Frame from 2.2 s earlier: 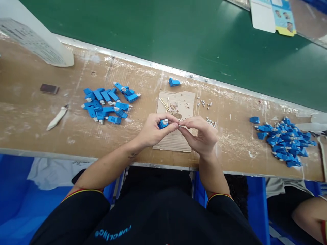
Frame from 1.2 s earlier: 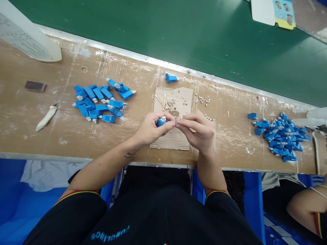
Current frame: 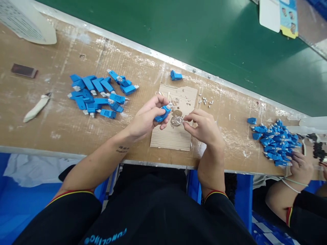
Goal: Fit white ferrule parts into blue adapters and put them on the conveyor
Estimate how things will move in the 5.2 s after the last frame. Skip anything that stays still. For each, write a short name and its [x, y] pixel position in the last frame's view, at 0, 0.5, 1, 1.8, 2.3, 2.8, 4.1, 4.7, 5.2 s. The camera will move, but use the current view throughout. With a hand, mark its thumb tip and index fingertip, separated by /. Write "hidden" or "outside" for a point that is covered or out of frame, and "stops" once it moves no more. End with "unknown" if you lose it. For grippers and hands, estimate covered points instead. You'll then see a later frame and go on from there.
blue adapter: [163, 114] [166, 111] [174, 118] [176, 127] [176, 127] [175, 129] hidden [252, 127] [252, 127]
blue adapter: [130, 89] [130, 89] [130, 89] [130, 89] [130, 89] [130, 89] hidden [138, 82] [166, 124]
small white ferrule part: [182, 121] [188, 120] [203, 125] [189, 125] [187, 125] [186, 126] hidden hidden hidden
left hand: [168, 114]/[166, 105] [175, 109]/[167, 102] [184, 119]/[182, 110] [185, 126]/[182, 121] [186, 126]/[182, 121] [188, 135]/[180, 126] [140, 93]/[133, 92] [147, 83]/[133, 77] [191, 133]/[181, 129]
right hand: [184, 121]/[182, 123] [187, 121]/[186, 123] [201, 127]/[198, 125] [186, 127]/[187, 125] [185, 126]/[184, 126] [181, 131]/[184, 135] [258, 118]/[263, 112] [220, 116]/[219, 116] [186, 131]/[185, 133]

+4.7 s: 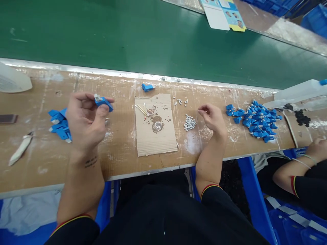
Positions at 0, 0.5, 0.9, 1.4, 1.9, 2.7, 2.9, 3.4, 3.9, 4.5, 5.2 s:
blue adapter: [104, 103] [138, 132] [139, 132] [139, 135] [140, 136] [134, 130] [131, 126] [128, 122] [130, 121] [147, 128] [147, 129]
small white ferrule part: hidden [154, 131] [156, 130] [156, 134] [156, 135] [164, 123] [164, 124] [162, 124] [163, 122] [155, 124] [154, 125]
left hand: [111, 102]/[98, 100] [160, 133]/[155, 133] [161, 133]/[157, 133] [161, 134]/[156, 138] [162, 136]/[156, 140] [136, 114]/[148, 121] [130, 113]/[138, 117] [130, 115]/[131, 116] [134, 114]/[133, 114] [149, 127]/[150, 121] [151, 127]/[151, 122]
right hand: [197, 111]/[196, 111] [157, 133]/[153, 135] [156, 130]/[149, 130] [153, 134]/[153, 135] [152, 136]/[151, 134] [162, 125]/[160, 125] [164, 124]/[162, 126] [162, 124]/[162, 126] [162, 122]/[161, 124] [155, 127]/[153, 124] [153, 128]/[151, 126]

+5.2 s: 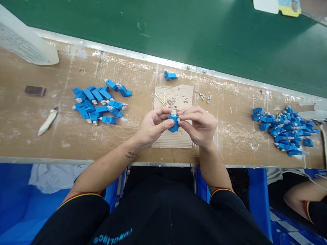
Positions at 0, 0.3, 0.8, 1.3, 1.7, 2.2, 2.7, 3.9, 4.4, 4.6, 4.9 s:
blue adapter: [173, 122] [173, 122] [172, 123] [175, 128] [176, 130] [178, 131] [250, 119] [251, 139] stops
blue adapter: [112, 85] [112, 85] [112, 85] [112, 85] [112, 85] [112, 85] hidden [161, 122] [161, 121] [162, 122] [149, 111]
left hand: [177, 121]/[174, 115] [176, 121]/[173, 115] [181, 128]/[173, 118] [182, 137]/[168, 127] [182, 129]/[167, 124] [182, 127]/[168, 119] [134, 92]/[126, 90] [184, 126]/[173, 125] [183, 123]/[170, 123] [175, 115]/[169, 119] [151, 101]/[157, 105]
right hand: [176, 122]/[177, 120] [176, 122]/[175, 121] [173, 123]/[173, 124] [175, 133]/[171, 122] [188, 136]/[173, 120] [178, 136]/[177, 125] [257, 109]/[267, 101] [177, 126]/[181, 122] [174, 123]/[171, 123] [180, 120]/[176, 120] [182, 117]/[180, 119]

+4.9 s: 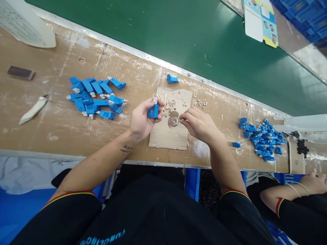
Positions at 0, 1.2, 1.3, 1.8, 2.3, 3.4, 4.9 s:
blue adapter: [153, 110] [177, 120] [178, 122] [179, 122] [179, 123] [178, 122] [180, 130]
small white ferrule part: [179, 120] [188, 120] [186, 121] [183, 121] [182, 121] [181, 121] hidden
left hand: [156, 101]/[161, 106] [179, 119]/[178, 113] [181, 121]/[179, 115] [181, 122]/[178, 115] [180, 122]/[180, 116] [181, 122]/[179, 116] [187, 134]/[175, 130]
right hand: [181, 119]/[179, 121] [187, 121]/[185, 120] [185, 123]/[183, 121] [182, 122]/[180, 122] [180, 122]/[180, 122] [180, 121]/[180, 121] [181, 133]/[177, 126]

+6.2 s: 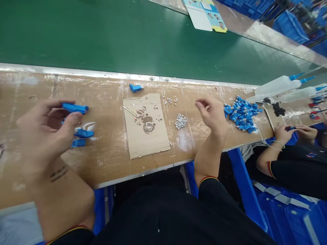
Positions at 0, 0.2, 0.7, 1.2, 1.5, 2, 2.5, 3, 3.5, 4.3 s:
blue adapter: [76, 108] [79, 112] [84, 112] [117, 134] [122, 134] [123, 134] [123, 136] [108, 140] [117, 121] [109, 120]
small white ferrule part: hidden hidden hidden [148, 128] [143, 131] [142, 132] [141, 129] [152, 124] stops
left hand: [85, 109]/[83, 110] [90, 107]/[77, 99] [86, 115]/[79, 109] [146, 134]/[136, 132] [148, 131]/[145, 133] [149, 131]/[143, 134] [145, 128]/[141, 133] [115, 126]/[129, 125] [125, 122]/[125, 110] [119, 117]/[125, 110]
right hand: [197, 104]/[195, 104] [186, 113]/[183, 113] [183, 108]/[182, 112] [148, 130]/[150, 122] [142, 133]/[140, 131] [143, 133]/[136, 133] [143, 131]/[136, 132] [153, 125]/[150, 126] [154, 123]/[154, 126] [152, 123]/[152, 124]

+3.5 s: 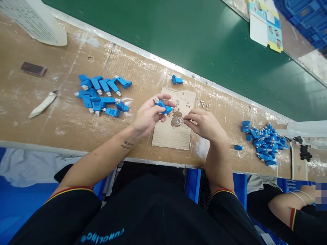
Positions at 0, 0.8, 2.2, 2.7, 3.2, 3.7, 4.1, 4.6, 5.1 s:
blue adapter: [163, 107] [165, 105] [181, 126] [180, 127] [180, 128] [182, 135] [179, 131] [237, 138] hidden
left hand: [166, 110]/[168, 99] [171, 104]/[171, 99] [185, 133]/[182, 123] [187, 136]/[182, 127] [187, 136]/[184, 128] [185, 137]/[175, 122] [186, 134]/[168, 121] unknown
right hand: [184, 120]/[181, 123] [188, 120]/[187, 120] [185, 127]/[183, 124] [183, 128]/[184, 129] [182, 128]/[181, 131] [184, 139]/[178, 125] [181, 135]/[177, 125] [246, 141]/[242, 135] [256, 136]/[256, 134]

